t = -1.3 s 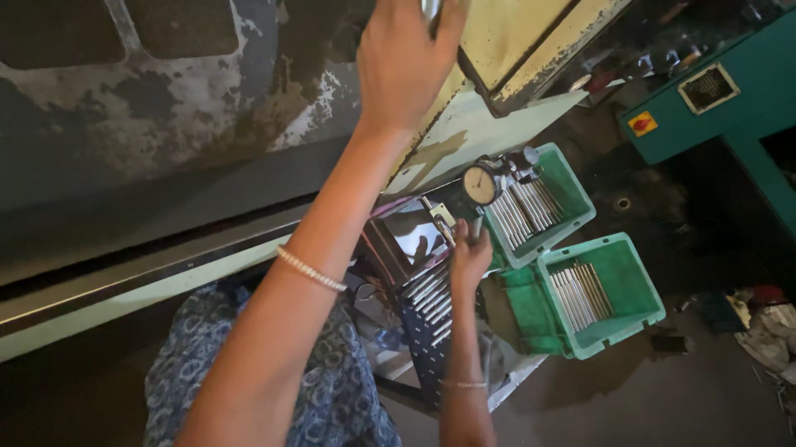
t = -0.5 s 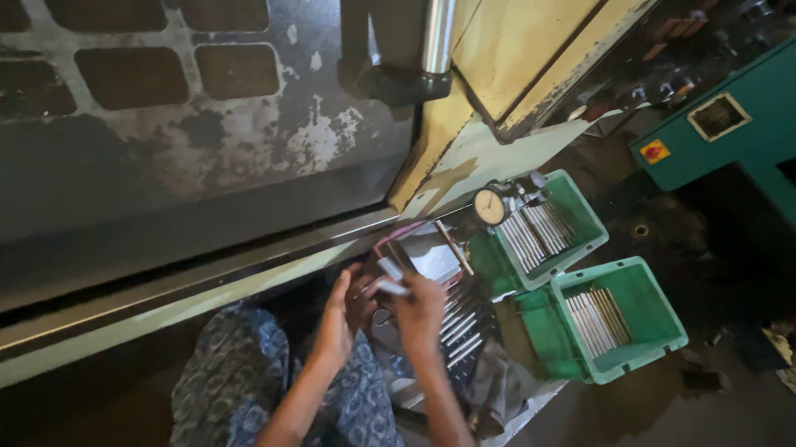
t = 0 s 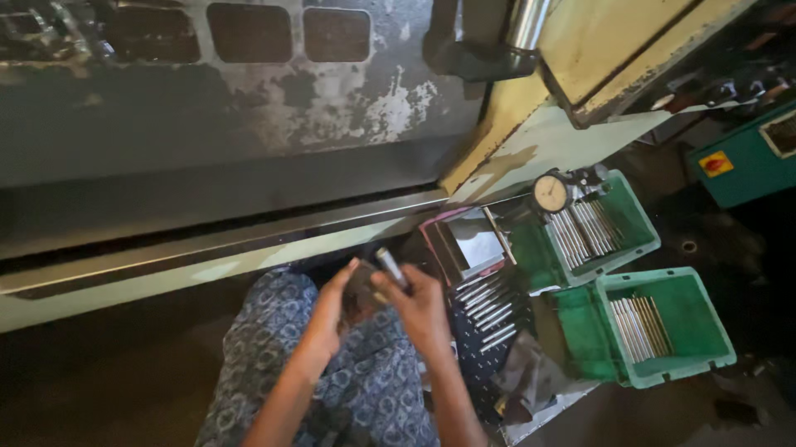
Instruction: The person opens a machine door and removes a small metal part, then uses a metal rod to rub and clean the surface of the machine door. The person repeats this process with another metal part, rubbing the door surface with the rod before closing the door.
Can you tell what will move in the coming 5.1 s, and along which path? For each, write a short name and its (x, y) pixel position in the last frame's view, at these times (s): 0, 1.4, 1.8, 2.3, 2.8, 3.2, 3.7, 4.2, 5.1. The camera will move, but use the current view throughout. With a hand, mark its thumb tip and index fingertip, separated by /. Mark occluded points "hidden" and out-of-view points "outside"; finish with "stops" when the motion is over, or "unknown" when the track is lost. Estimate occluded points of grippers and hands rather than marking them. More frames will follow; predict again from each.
machined steel rod: (392, 268) (376, 287) (382, 308) (395, 309) (444, 283) (419, 281) (380, 294) (373, 301) (399, 269)
brass-colored snap gauge: (373, 291) (368, 297) (388, 288) (377, 277) (394, 293) (383, 291) (381, 297) (376, 301) (366, 292)
dark steel snap gauge: (359, 288) (360, 320) (358, 323) (350, 318) (310, 313) (353, 333) (348, 342) (334, 342) (347, 335)
left hand: (349, 266)/(365, 276) (357, 284)/(370, 273) (366, 278)/(375, 276) (348, 267)/(372, 263) (289, 249)/(313, 279) (373, 279)/(385, 300) (362, 288)/(366, 308) (363, 289)/(372, 302) (341, 268)/(365, 288)
right hand: (376, 280)/(386, 291) (389, 309)/(388, 294) (377, 322)/(385, 303) (372, 310)/(369, 301) (418, 288)/(418, 294) (417, 288)/(410, 290) (395, 312)/(392, 297) (391, 315)/(378, 314) (379, 279)/(375, 286)

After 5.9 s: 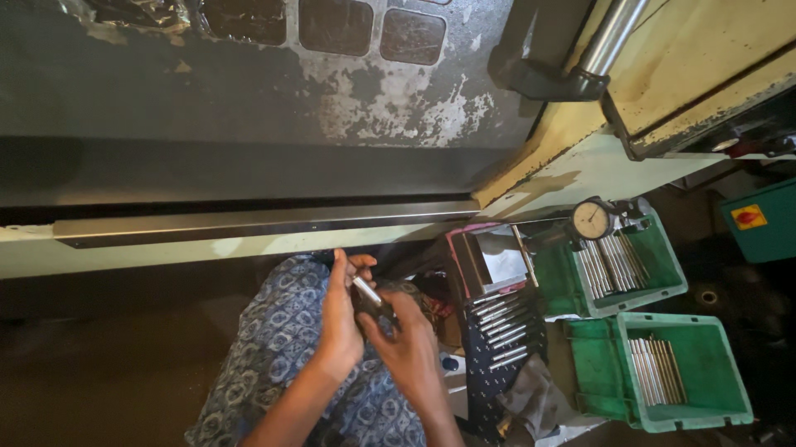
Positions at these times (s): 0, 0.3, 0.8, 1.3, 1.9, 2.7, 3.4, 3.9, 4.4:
machined steel rod: (368, 293) (427, 273) (547, 241) (544, 245) (524, 257) (521, 255) (530, 248) (565, 274) hidden
brass-colored snap gauge: (373, 308) (411, 303) (539, 256) (534, 246) stops
dark steel snap gauge: (362, 309) (405, 299) (534, 262) stops
left hand: (337, 255)/(368, 265) (372, 259)/(387, 252) (401, 277)/(408, 269) (404, 277)/(413, 274) (405, 279)/(415, 278) (402, 276)/(411, 278) (402, 276)/(413, 277) (400, 273)/(408, 275) (418, 280)/(429, 281)
right hand: (364, 317)/(379, 295) (419, 292)/(419, 289) (546, 252)/(551, 249) (545, 256)/(557, 255) (511, 255)/(521, 250) (508, 255)/(519, 253) (517, 247)/(524, 250) (554, 267)/(555, 264) (598, 251)/(606, 250)

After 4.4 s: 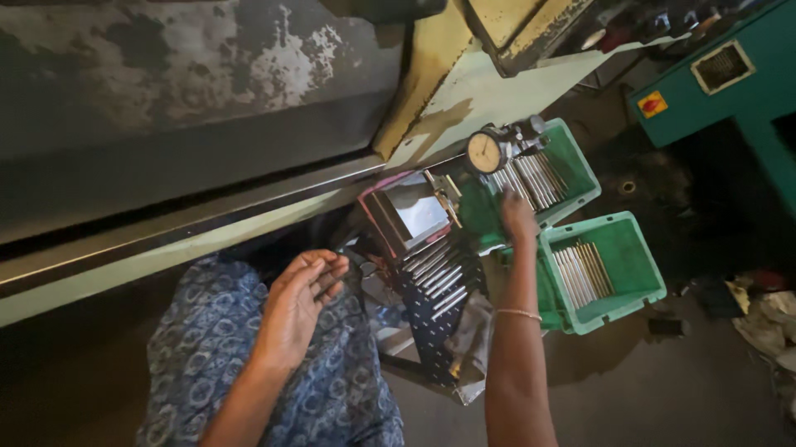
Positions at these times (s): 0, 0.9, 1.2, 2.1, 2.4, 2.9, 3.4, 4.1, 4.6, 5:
plain steel rod: hidden (434, 265) (433, 269) (416, 274) (409, 285) (403, 220) outside outside outside outside
left hand: (315, 263)/(328, 260) (429, 283)/(417, 259) (423, 276)/(416, 262) (418, 280)/(418, 255) (405, 288)/(411, 268) (125, 127)/(79, 65) outside outside outside outside
right hand: (509, 176)/(518, 173) (422, 249)/(433, 264) (423, 252)/(429, 272) (421, 268)/(407, 263) (421, 269)/(409, 274) (406, 193)/(385, 168) outside outside outside outside

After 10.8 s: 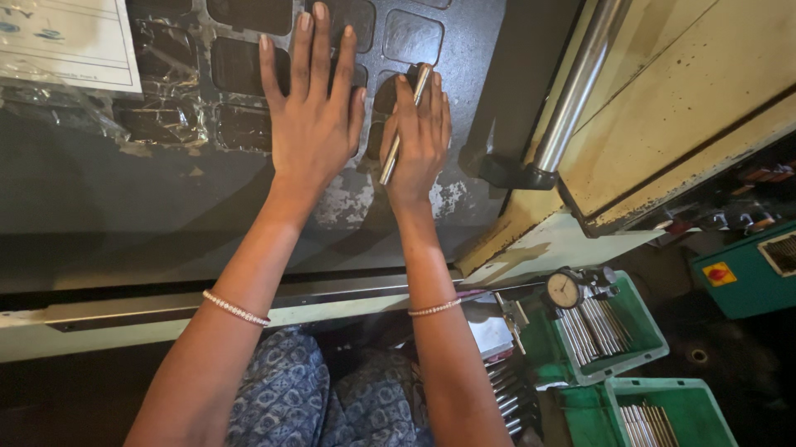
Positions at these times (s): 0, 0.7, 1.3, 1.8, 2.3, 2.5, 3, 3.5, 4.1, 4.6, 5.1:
plain steel rod: (405, 125) (410, 123) (406, 121) (411, 122) (396, 129) (395, 132) (422, 140) (411, 154) (415, 147) stops
right hand: (399, 108)/(404, 77) (403, 107)/(407, 76) (399, 103)/(405, 71) (404, 104)/(407, 74) (386, 119)/(391, 83) (386, 119)/(389, 83) (412, 128)/(418, 101) (400, 122)/(409, 111) (407, 117)/(424, 117) (404, 115)/(420, 112) (404, 114)/(419, 112)

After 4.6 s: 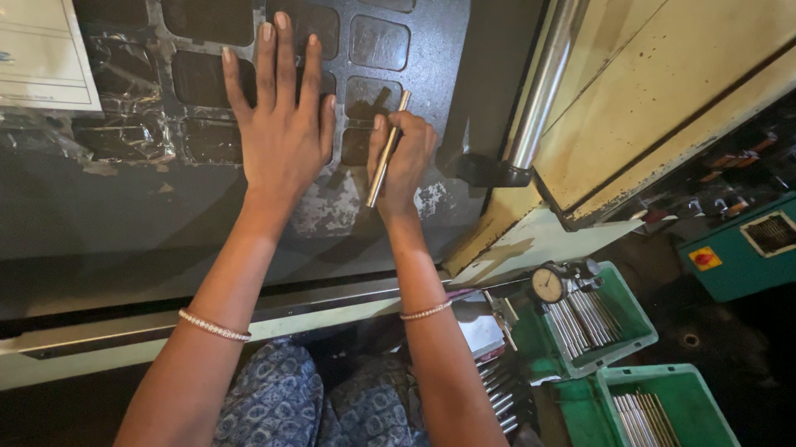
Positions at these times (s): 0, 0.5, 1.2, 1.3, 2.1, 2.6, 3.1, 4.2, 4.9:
plain steel rod: (388, 149) (388, 149) (388, 148) (389, 149) (383, 143) (389, 178) (398, 157) (400, 162) (398, 166)
right hand: (377, 119)/(393, 115) (376, 118)/(391, 115) (378, 119)/(392, 115) (379, 120)/(393, 116) (373, 109)/(403, 77) (378, 145)/(403, 112) (388, 124)/(410, 93) stops

